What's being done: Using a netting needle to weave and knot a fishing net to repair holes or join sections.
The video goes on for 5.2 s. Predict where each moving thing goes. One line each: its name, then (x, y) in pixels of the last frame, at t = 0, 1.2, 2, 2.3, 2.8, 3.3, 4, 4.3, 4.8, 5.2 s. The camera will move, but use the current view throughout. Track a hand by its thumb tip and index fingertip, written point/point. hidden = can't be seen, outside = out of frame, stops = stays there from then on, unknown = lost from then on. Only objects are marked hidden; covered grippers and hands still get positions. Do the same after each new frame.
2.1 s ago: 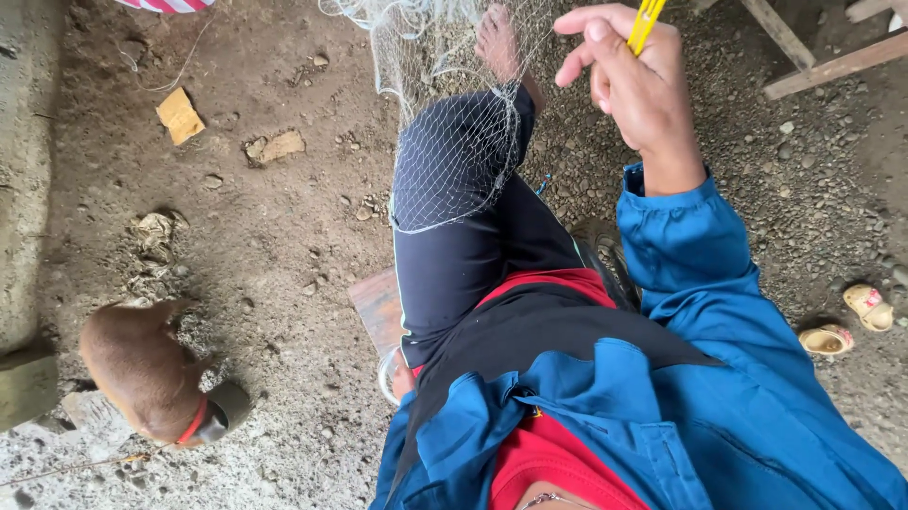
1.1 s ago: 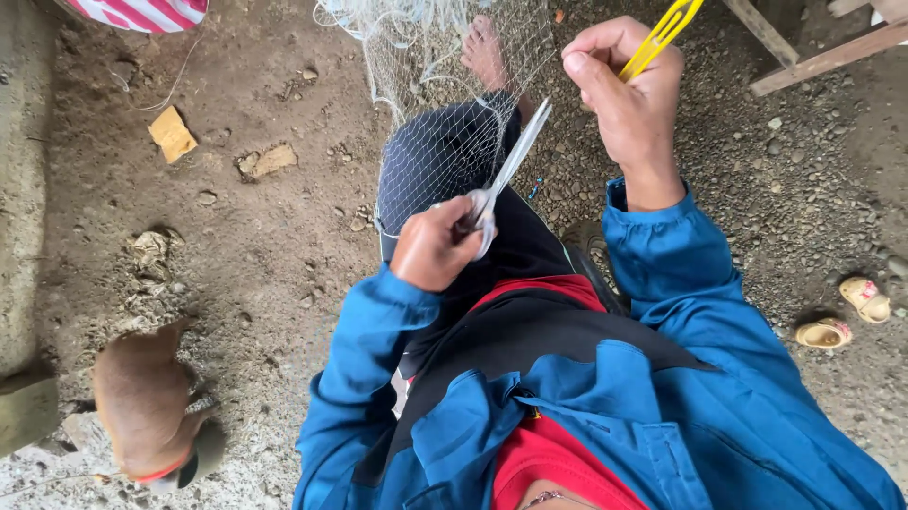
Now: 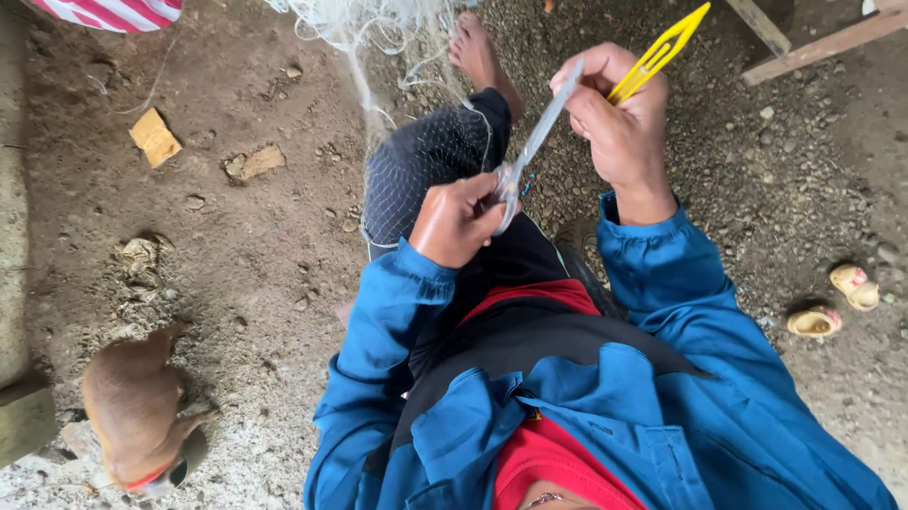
yellow netting needle: (657, 55) (367, 283) (443, 320) (433, 294) (340, 265) (314, 267) (343, 249) (344, 242) (348, 238) (373, 213)
white mesh fishing net: (426, 99) (417, 151) (477, 170) (499, 155) (491, 145) (417, 152) (420, 125) (430, 126) (439, 131) (434, 120)
left hand: (510, 204)/(494, 214) (383, 283)/(406, 281) (448, 309)/(448, 309) (445, 292)/(444, 282) (368, 256)/(362, 249) (336, 267)/(335, 265) (352, 259)/(354, 258) (351, 251)/(353, 251) (358, 244)/(361, 242) (371, 228)/(371, 173)
right hand: (561, 86)/(559, 89) (459, 290)/(444, 287) (677, 139)/(688, 118) (683, 154)/(693, 147) (670, 141)/(673, 130) (598, 115)/(529, 141) (574, 95)/(556, 91) (568, 128)/(555, 121) (525, 148)/(515, 147) (540, 138)/(537, 145)

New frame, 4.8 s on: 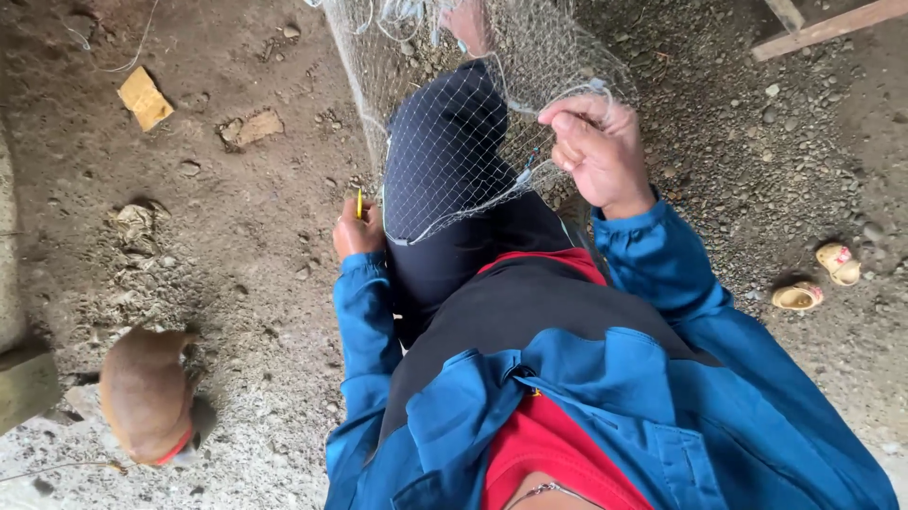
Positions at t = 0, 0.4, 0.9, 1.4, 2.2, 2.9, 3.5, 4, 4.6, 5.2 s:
yellow netting needle: (359, 205) (400, 183) (508, 118) (511, 132) (543, 181) (658, 281) (665, 299) (663, 297) (659, 289) (662, 325)
white mesh fishing net: (468, 99) (481, 91) (493, 68) (493, 88) (488, 114) (521, 144) (528, 159) (522, 149) (523, 148) (543, 176)
left hand: (369, 212)/(372, 210) (396, 197)/(402, 142) (470, 130)/(497, 102) (483, 142)/(503, 117) (558, 179)/(579, 159) (685, 294)/(693, 294) (692, 310)/(701, 313) (684, 311)/(708, 308) (685, 300)/(700, 304) (689, 334)/(696, 337)
right hand: (557, 120)/(546, 119) (575, 111)/(571, 118) (583, 100)/(583, 100) (591, 115)/(581, 119) (539, 167)/(524, 133) (579, 146)/(572, 141) (585, 157)/(581, 155) (577, 153)/(565, 153) (587, 151)/(589, 138) (624, 150)/(618, 151)

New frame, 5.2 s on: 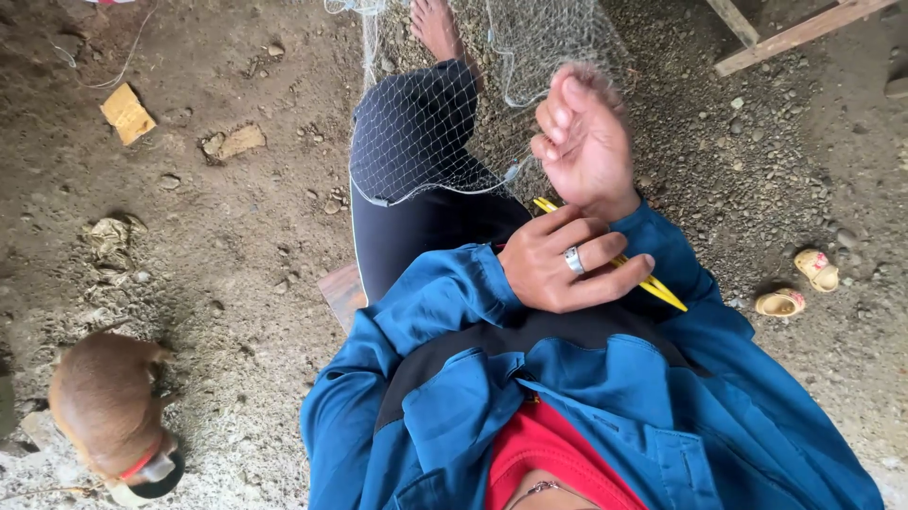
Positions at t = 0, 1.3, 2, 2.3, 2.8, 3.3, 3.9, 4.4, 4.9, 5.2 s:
yellow netting needle: (611, 255) (516, 175) (524, 171) (524, 180) (526, 203) (569, 243) (590, 268) (493, 179) (491, 178) (437, 283)
white mesh fishing net: (475, 88) (422, 35) (452, 35) (453, 42) (458, 47) (446, 60) (472, 97) (488, 85) (496, 103) (497, 131)
left hand: (639, 262)/(645, 262) (513, 159)/(523, 157) (509, 159)/(533, 130) (512, 158)/(535, 139) (563, 201)/(554, 153) (610, 267)/(594, 206) (630, 289)/(618, 238) (492, 206)/(499, 149) (479, 192)/(487, 169) (436, 289)/(439, 280)
right hand: (565, 85)/(559, 86) (527, 66)/(461, 43) (572, 9)/(558, 15) (537, 45)/(519, 15) (531, 69)/(524, 61) (520, 86)/(506, 91) (528, 106)/(521, 104) (549, 120)/(568, 118) (545, 148)/(544, 150) (554, 138)/(567, 138)

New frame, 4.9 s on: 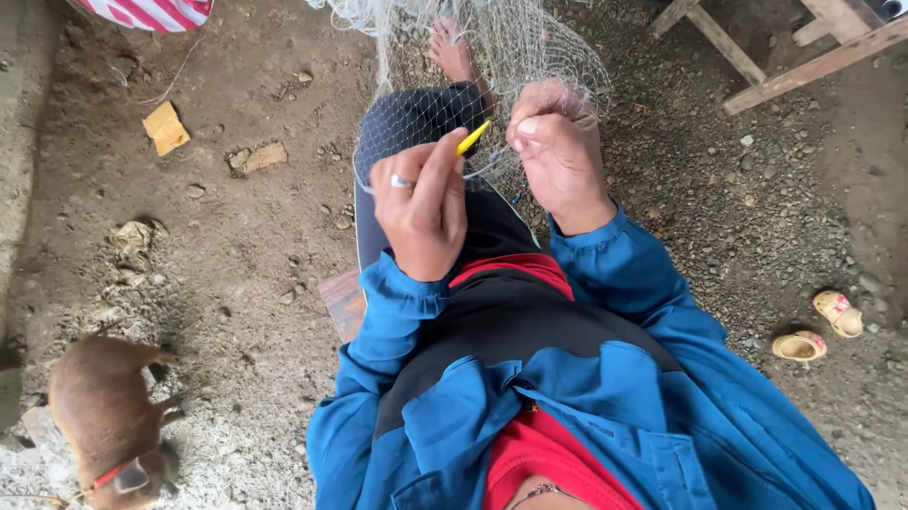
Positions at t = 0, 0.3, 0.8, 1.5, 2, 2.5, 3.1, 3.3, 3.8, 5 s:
yellow netting needle: (465, 143) (406, 237) (409, 266) (353, 189) (356, 177) (432, 185) (466, 202) (472, 206) (474, 169) (544, 115)
white mesh fishing net: (475, 78) (477, 105) (471, 118) (473, 120) (459, 125) (481, 118) (478, 118) (477, 121) (483, 120) (511, 72)
left hand: (454, 156)/(461, 133) (404, 242)/(408, 235) (411, 288)/(410, 273) (328, 209)/(321, 199) (328, 194)/(326, 180) (426, 200)/(442, 189) (460, 215)/(474, 202) (464, 220)/(478, 207) (448, 184)/(459, 162) (546, 122)/(547, 96)
right hand: (522, 124)/(521, 125) (532, 115)/(543, 113) (534, 103)/(548, 99) (543, 102)/(548, 107) (529, 119)/(532, 120) (535, 116)/(545, 118) (537, 106)/(544, 107) (541, 104)/(550, 122) (539, 122)/(543, 122) (531, 123)/(536, 132)

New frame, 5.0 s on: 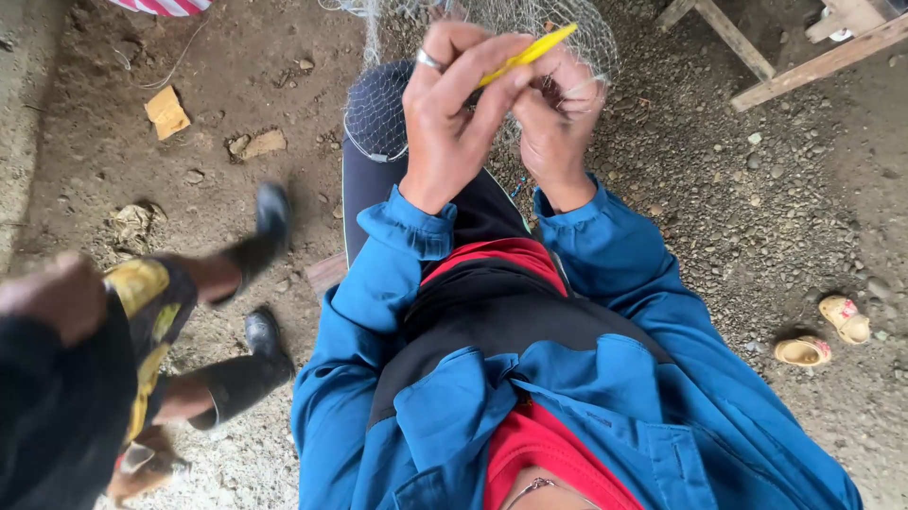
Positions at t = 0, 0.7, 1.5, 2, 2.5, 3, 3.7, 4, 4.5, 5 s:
yellow netting needle: (518, 60) (500, 67) (431, 19) (430, 52) (429, 74) (417, 84) (494, 90) (423, 74) (406, 74) (412, 76)
white mesh fishing net: (490, 21) (506, 30) (484, 73) (470, 75) (492, 78) (487, 73) (482, 41) (484, 50) (485, 62) (486, 49)
left hand: (520, 67)/(520, 37) (486, 66)/(515, 56) (395, 15)/outside (239, 8)/outside (452, 69)/(474, 44) (447, 69)/(462, 48) (492, 94)/(512, 69) (452, 67)/(462, 51) (438, 55)/(456, 45) (452, 65)/(461, 49)
right hand: (512, 79)/(516, 89) (522, 52)/(520, 51) (521, 52)/(523, 50) (538, 48)/(543, 45) (524, 49)/(523, 45) (517, 48)/(515, 46) (523, 57)/(520, 54) (518, 54)/(518, 51) (515, 51)/(513, 54) (506, 57)/(507, 58)

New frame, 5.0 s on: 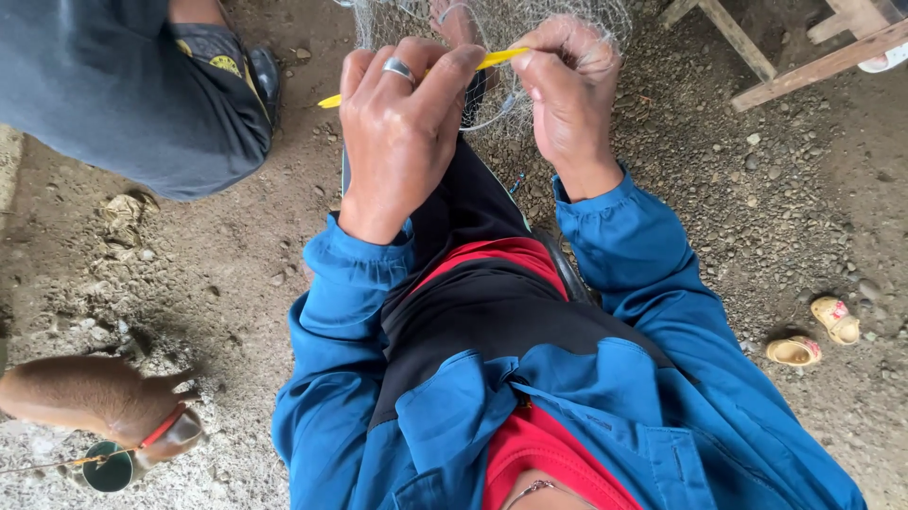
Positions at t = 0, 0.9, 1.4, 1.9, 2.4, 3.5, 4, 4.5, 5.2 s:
yellow netting needle: (423, 78) (428, 73) (478, 72) (433, 74) (424, 69) (542, 245) (542, 272) (545, 257) (482, 113)
white mesh fishing net: (497, 50) (494, 63) (489, 39) (497, 64) (496, 67) (464, 75) (462, 74) (473, 73) (472, 71)
left hand: (464, 68)/(474, 51) (458, 64)/(468, 45) (486, 73)/(492, 64) (462, 67)/(471, 49) (463, 55)/(474, 43) (582, 261)/(584, 271) (529, 276)/(540, 256) (533, 263)/(548, 245) (453, 144)/(471, 103)
right hand: (516, 58)/(518, 60) (526, 48)/(525, 46) (532, 50)/(534, 48) (533, 48)/(530, 45) (529, 51)/(524, 43) (508, 84)/(507, 80) (512, 96)/(507, 97) (530, 96)/(519, 94) (522, 94)/(518, 101)

